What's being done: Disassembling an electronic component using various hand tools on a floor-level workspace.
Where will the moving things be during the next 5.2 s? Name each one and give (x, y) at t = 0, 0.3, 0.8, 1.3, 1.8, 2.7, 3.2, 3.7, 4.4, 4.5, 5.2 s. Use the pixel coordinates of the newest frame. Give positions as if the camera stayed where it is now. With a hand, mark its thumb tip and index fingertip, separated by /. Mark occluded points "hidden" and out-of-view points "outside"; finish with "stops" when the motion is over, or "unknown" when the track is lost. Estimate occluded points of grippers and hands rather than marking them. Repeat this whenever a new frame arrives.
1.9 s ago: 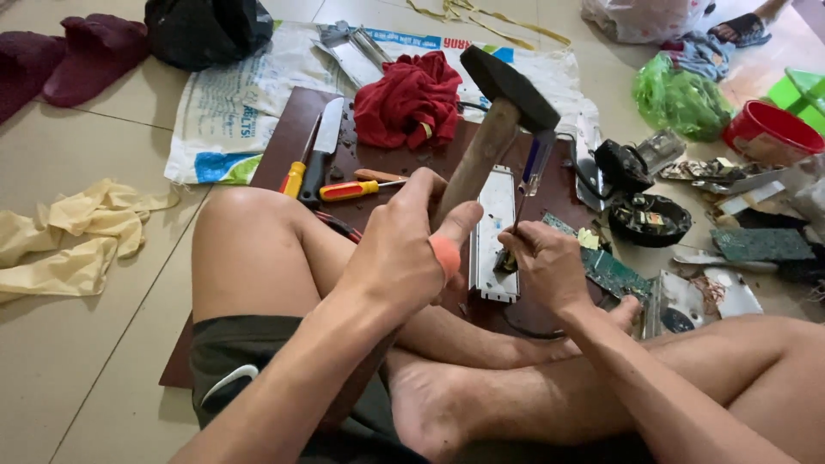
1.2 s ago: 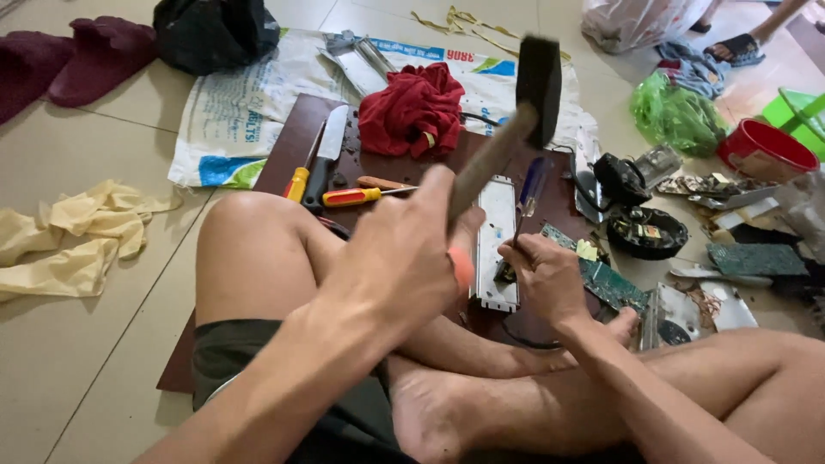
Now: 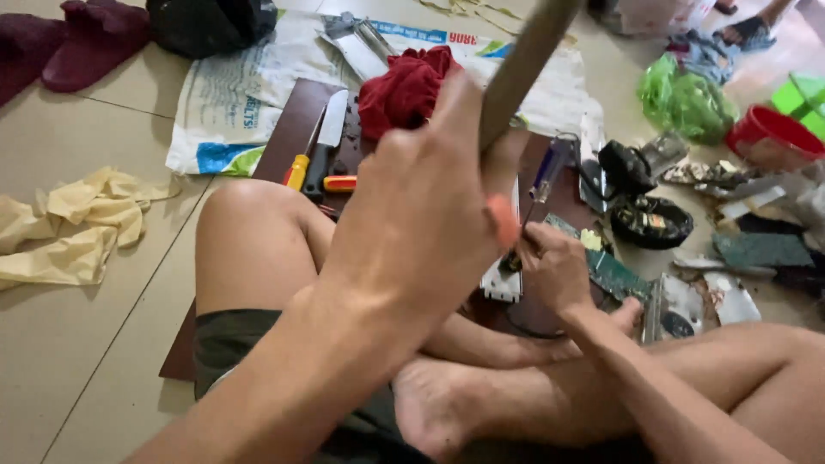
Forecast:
wooden-handled hammer: (516, 80) (520, 68) (523, 162) (439, 195) (446, 204) (463, 229) stops
blue-handled screwdriver: (539, 191) (542, 189) (554, 187) (630, 191) (589, 237) (545, 262) (601, 267) (547, 257) (584, 271) (577, 276) (600, 310)
small black and yellow transformer: (511, 262) (511, 262) (511, 262) (525, 254) (525, 264) (524, 263) (524, 264) (523, 263) stops
left hand: (507, 149)/(479, 119) (522, 131)/(486, 104) (504, 217)/(477, 208) (438, 214)/(419, 204) (558, 225)/(521, 229) (465, 253)/(479, 192) (489, 263)/(497, 287) (485, 253)/(477, 274) (489, 266)/(495, 288) (497, 274)/(484, 278) (532, 313)/(514, 284)
right hand: (518, 238)/(529, 249) (520, 241)/(524, 244) (520, 240)/(524, 241) (542, 222)/(539, 227) (520, 252)/(520, 266) (526, 268)/(525, 247) (521, 270)/(526, 251) (523, 267)/(525, 246) (519, 267)/(523, 248) (518, 269)/(522, 249) (518, 275)/(531, 258)

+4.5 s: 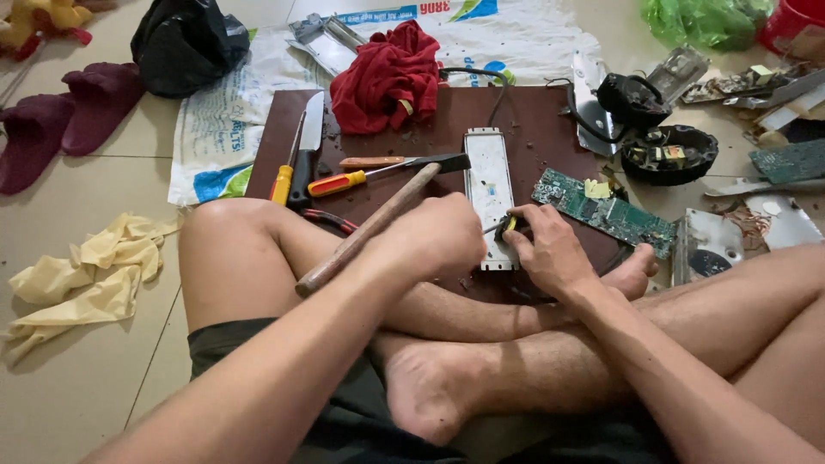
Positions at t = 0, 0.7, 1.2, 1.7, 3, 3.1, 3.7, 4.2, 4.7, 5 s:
blue-handled screwdriver: (474, 238) (500, 270) (501, 261) (519, 271) (449, 212) stops
left hand: (471, 246)/(463, 251) (518, 278)/(494, 251) (514, 291)/(513, 294) (550, 274)/(538, 251) (484, 237)/(475, 241) (478, 235)/(478, 236) (427, 211)/(423, 222) (489, 214)/(475, 209) (480, 220)/(484, 227) (445, 237)/(451, 239)
right hand: (507, 234)/(511, 213) (511, 240)/(522, 219) (507, 237)/(515, 221) (509, 233)/(523, 218) (497, 246)/(496, 224) (495, 243)/(495, 225) (513, 237)/(519, 216) (498, 213)/(500, 203) (669, 142)/(663, 142) (533, 187)/(542, 181)

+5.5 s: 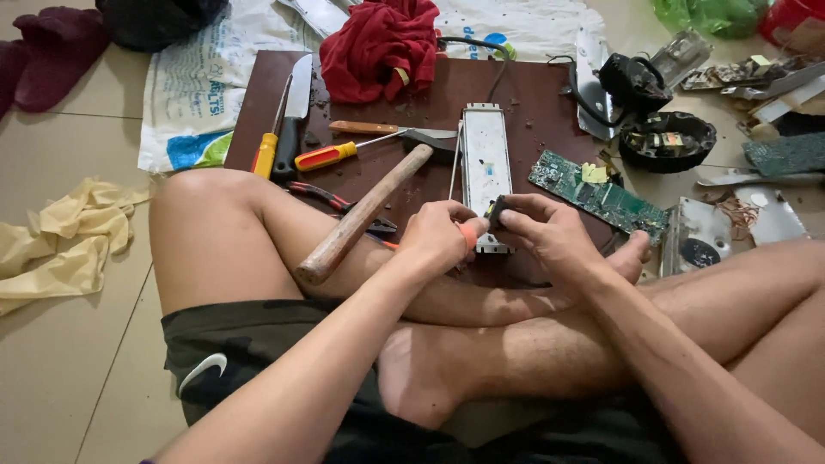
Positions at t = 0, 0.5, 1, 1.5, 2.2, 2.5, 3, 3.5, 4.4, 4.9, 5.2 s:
wooden-handled hammer: (379, 197) (379, 197) (379, 197) (379, 197) (379, 197) (379, 197) (383, 194) (410, 179) (462, 191) (480, 225) (479, 232)
small black and yellow transformer: (495, 213) (487, 208) (488, 211) (492, 213) (506, 215) (504, 214) (498, 211) (503, 200) (502, 200) (509, 203) (510, 206)
left hand: (483, 229)/(477, 225) (475, 218)/(479, 221) (468, 209)/(477, 233) (476, 230)/(466, 222) (487, 214)/(482, 219) (486, 214)/(480, 224) (409, 214)/(381, 185) (425, 190)/(416, 220) (471, 208)/(451, 234) (481, 244)/(455, 269) (482, 251)/(459, 276)

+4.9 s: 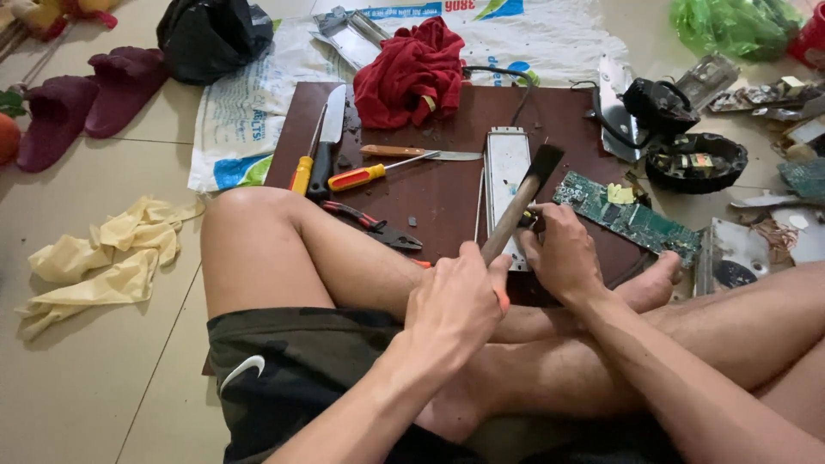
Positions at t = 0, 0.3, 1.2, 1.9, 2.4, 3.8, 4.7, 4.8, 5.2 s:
wooden-handled hammer: (500, 237) (500, 243) (479, 224) (444, 199) (433, 208) stops
blue-handled screwdriver: (478, 217) (478, 217) (478, 217) (478, 217) (486, 225) (497, 228) (593, 162) (595, 164) (607, 154)
left hand: (502, 256)/(476, 281) (503, 264)/(480, 287) (485, 245)/(475, 280) (468, 215)/(445, 192) (496, 260)/(481, 251) (494, 240)/(500, 230) (453, 241)/(446, 239) stops
right hand: (527, 236)/(532, 213) (526, 238)/(535, 214) (520, 232)/(524, 199) (520, 233)/(542, 216) (516, 229)/(528, 205) (535, 213)/(531, 201) (550, 186)/(550, 197) (552, 187)/(549, 199) (536, 197)/(546, 198)

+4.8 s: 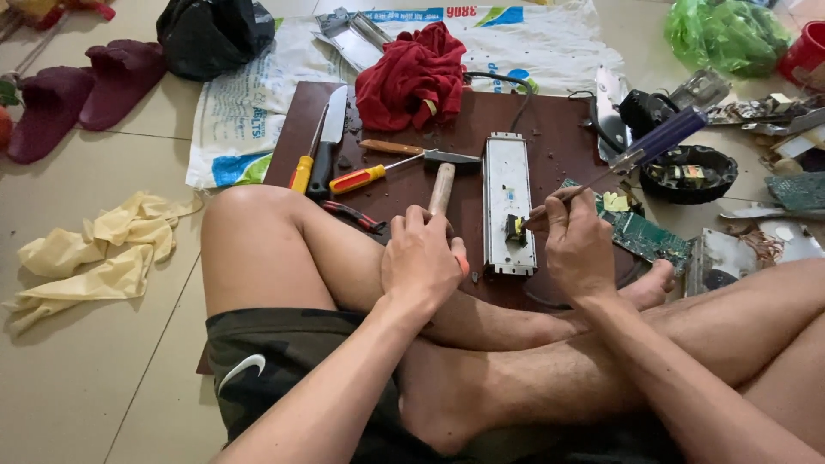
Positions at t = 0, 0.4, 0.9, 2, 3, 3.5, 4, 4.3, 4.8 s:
wooden-handled hammer: (437, 209) (437, 209) (437, 209) (437, 209) (427, 212) (428, 197) (428, 177) (441, 167) (429, 139)
blue-handled screwdriver: (608, 170) (608, 163) (641, 165) (578, 150) (536, 151) (539, 148) (534, 151) (533, 151) (525, 155)
left hand: (454, 245)/(446, 244) (458, 245)/(446, 244) (456, 245)/(445, 245) (456, 244)/(447, 244) (460, 224)/(434, 218) (441, 220)/(437, 240) (447, 207)/(427, 265) (440, 224)/(416, 270) (429, 214)/(425, 234)
right hand: (552, 193)/(549, 204) (536, 203)/(546, 204) (551, 200)/(559, 200) (530, 198)/(536, 195) (519, 208)/(527, 206) (522, 206)/(527, 207) (521, 211)/(526, 210) stops

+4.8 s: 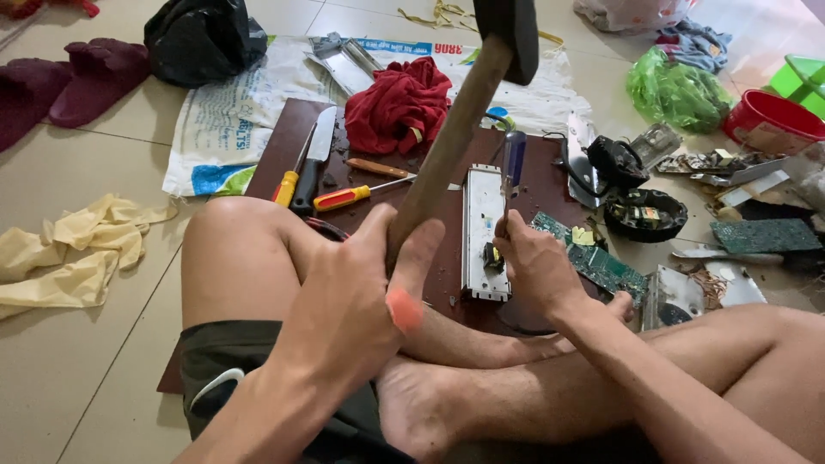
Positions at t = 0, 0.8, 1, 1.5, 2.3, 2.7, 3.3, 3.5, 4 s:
wooden-handled hammer: (438, 168) (415, 210) (419, 220) (414, 233) stops
blue-handled screwdriver: (508, 188) (591, 199) (614, 212) (625, 238) (554, 241) stops
left hand: (430, 235)/(421, 253) (427, 224)/(407, 251) (427, 237)/(412, 259) (476, 271)/(482, 242) (482, 280)/(472, 260) (483, 282)/(472, 259) (488, 261)/(471, 261) (486, 262)/(471, 260) (484, 274)/(471, 253)
right hand: (501, 245)/(508, 238) (523, 233)/(525, 237) (529, 240)/(536, 239) (559, 262)/(563, 263) (497, 275)/(492, 268) (522, 259)/(520, 259) (536, 228)/(534, 220) (521, 255)/(525, 235) (495, 284)/(484, 260)

